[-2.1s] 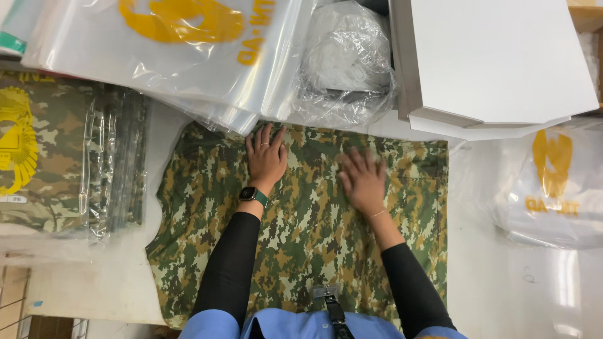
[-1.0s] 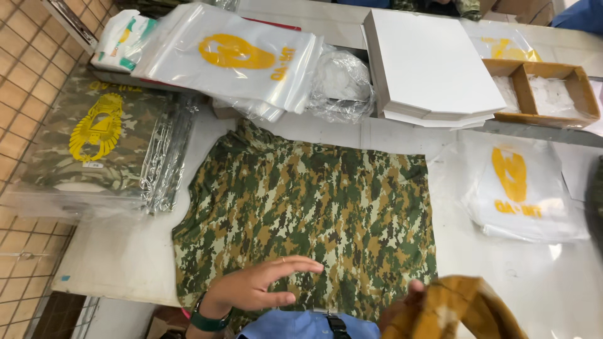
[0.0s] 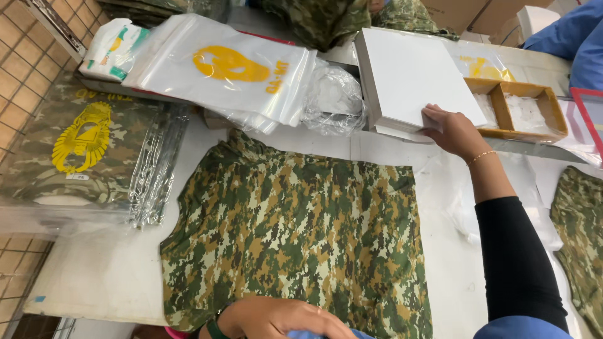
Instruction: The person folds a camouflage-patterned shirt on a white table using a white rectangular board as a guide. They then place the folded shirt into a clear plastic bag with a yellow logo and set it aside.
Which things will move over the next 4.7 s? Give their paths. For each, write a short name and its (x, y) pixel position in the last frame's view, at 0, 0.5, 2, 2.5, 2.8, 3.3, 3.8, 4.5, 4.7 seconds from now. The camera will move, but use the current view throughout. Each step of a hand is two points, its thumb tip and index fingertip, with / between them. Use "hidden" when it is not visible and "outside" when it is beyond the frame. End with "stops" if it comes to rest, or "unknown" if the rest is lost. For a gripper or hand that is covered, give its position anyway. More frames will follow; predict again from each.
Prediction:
white rectangular board: (419, 77) (420, 82) (424, 86) (342, 212) (285, 253) (238, 236) (234, 233) stops
left hand: (306, 331)/(345, 332) (296, 277)/(315, 268) (312, 256)/(325, 244) (261, 262)/(261, 252) (212, 256)/(211, 246) (176, 266)/(163, 257) (172, 270)/(160, 264) (168, 279)/(161, 277) (168, 279)/(165, 276)
right hand: (421, 139)/(428, 132) (434, 138)/(429, 125) (411, 134)/(408, 114) (362, 225)/(384, 206) (347, 259)/(353, 252) (297, 248)/(303, 247) (293, 248)/(301, 243) (291, 264)/(298, 252) (291, 273)/(296, 257)

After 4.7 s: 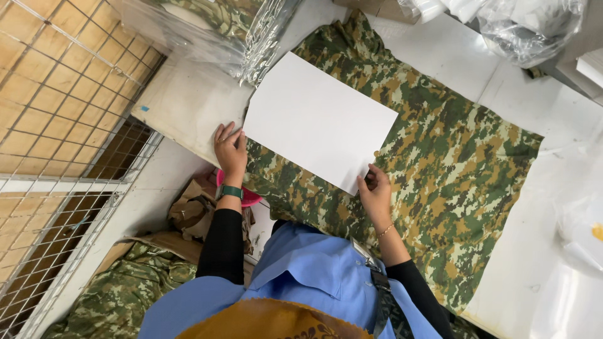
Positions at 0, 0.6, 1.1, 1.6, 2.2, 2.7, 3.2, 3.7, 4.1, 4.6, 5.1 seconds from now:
camouflage shirt: (400, 160) (400, 160) (400, 160) (399, 169) (404, 143) (396, 154) (394, 161) (403, 161) (378, 181) (401, 197) (432, 210)
left hand: (245, 139)/(243, 136) (247, 141)/(245, 136) (235, 178)/(220, 182) (274, 187)/(273, 190) (354, 141)/(350, 133) (345, 161)/(347, 142) (370, 63)/(351, 45) (336, 79)/(342, 77) (290, 142)/(300, 150) (348, 161)/(353, 147) (316, 165)/(314, 154)
right hand: (360, 183)/(369, 172) (351, 200)/(360, 181) (409, 302)/(422, 281) (473, 290)/(471, 282) (494, 226)/(501, 225) (452, 233)/(467, 217) (485, 174)/(496, 164) (519, 194)/(520, 189) (473, 239)/(486, 228) (497, 237)/(509, 225) (357, 169)/(361, 158)

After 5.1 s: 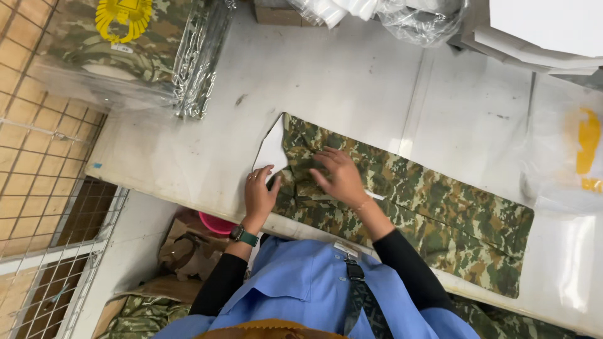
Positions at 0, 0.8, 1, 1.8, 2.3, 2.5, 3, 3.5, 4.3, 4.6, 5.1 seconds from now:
camouflage shirt: (396, 202) (394, 206) (396, 204) (383, 192) (370, 199) (381, 179) (392, 188) (398, 207) (375, 197) (369, 196) (367, 195)
white rectangular board: (271, 151) (264, 137) stops
left hand: (280, 182)/(275, 171) (284, 164)/(283, 156) (285, 165)/(277, 156) (286, 169)/(289, 164) (281, 174)/(281, 168) (281, 175)/(277, 173) (282, 177)/(272, 173) (281, 179)/(279, 171) (324, 181)/(335, 177) (349, 193)/(354, 179) (348, 188)/(346, 186)
right hand: (318, 178)/(319, 166) (291, 183)/(291, 183) (289, 187)/(289, 185) (412, 5)/(411, 0) (282, 161)/(277, 162) (273, 165)/(273, 166) (267, 168)/(274, 169) (286, 178)/(283, 172) (324, 196)/(332, 185) (367, 203)/(373, 189) (480, 251)/(477, 243)

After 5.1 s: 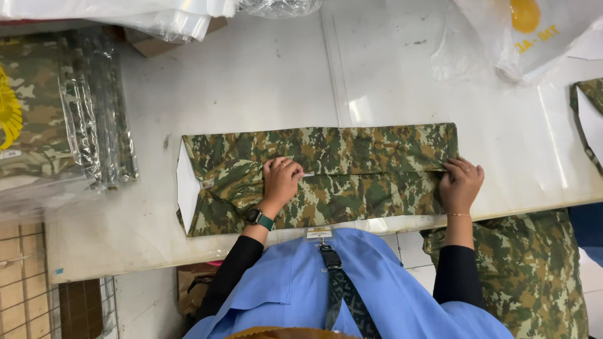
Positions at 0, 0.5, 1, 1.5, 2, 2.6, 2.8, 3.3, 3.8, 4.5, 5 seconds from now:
camouflage shirt: (325, 177) (327, 177) (291, 168) (275, 176) (309, 164) (310, 161) (312, 162) (309, 153) (312, 152) (305, 147) (311, 151)
white rectangular board: (187, 186) (187, 186) (218, 187) hidden hidden hidden hidden hidden hidden hidden hidden
left hand: (304, 180)/(301, 180) (319, 184)/(318, 184) (314, 231)/(315, 220) (262, 219)/(269, 221) (263, 148)/(263, 160) (283, 118)/(275, 116) (281, 115)/(271, 111) (273, 106)/(265, 107) (320, 134)/(319, 116) (281, 114)/(280, 96) (272, 223)/(264, 216)
right hand: (450, 178)/(443, 172) (467, 166)/(457, 168) (244, 181)/(245, 154) (305, 133)/(311, 132) (348, 208)/(357, 218) (349, 122)/(357, 127) (360, 116)/(361, 120) (316, 106)/(320, 97) (339, 84)/(339, 85) (310, 125)/(307, 106) (275, 175)/(265, 162)

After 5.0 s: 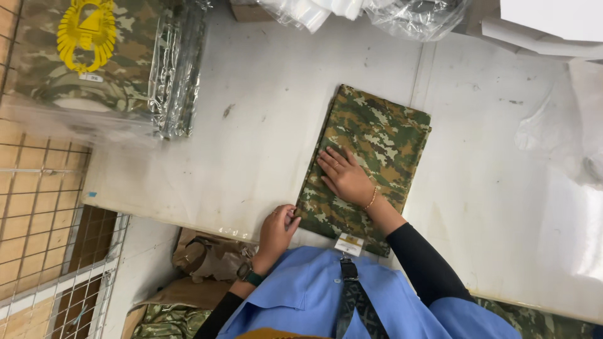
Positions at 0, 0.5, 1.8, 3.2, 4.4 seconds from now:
camouflage shirt: (363, 169) (360, 172) (356, 178) (358, 178) (352, 182)
left hand: (300, 225)/(296, 215) (293, 224)/(293, 220) (334, 126)/(324, 119) (338, 124)/(338, 117) (352, 143)/(359, 129)
right hand: (322, 182)/(318, 166) (330, 150)/(320, 130) (411, 144)/(418, 148) (410, 146)/(413, 133) (470, 129)/(476, 130)

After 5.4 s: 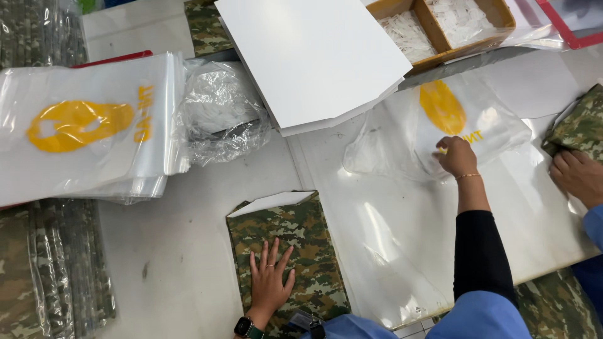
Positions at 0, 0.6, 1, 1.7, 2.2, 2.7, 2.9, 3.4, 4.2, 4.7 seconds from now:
clear plastic bag with yellow logo: (448, 113) (440, 131) (277, 282) (256, 310) (249, 310) (205, 322) (206, 316) (215, 305) (215, 314) (217, 312)
left hand: (295, 274)/(293, 250) (297, 274)/(298, 255) (285, 281)/(281, 268) (293, 320)/(285, 293) (287, 310)/(279, 286) (293, 321)/(286, 323) (277, 304)/(276, 306) (272, 296)/(275, 299) (281, 304)/(285, 318) (286, 336)/(282, 336)
right hand: (438, 162)/(438, 155) (425, 164)/(426, 173) (279, 294)/(271, 280) (344, 308)/(353, 303) (351, 307)/(353, 314) (287, 334)/(296, 337) outside (283, 324)/(302, 328) (281, 338)/outside (297, 288)/(300, 290)

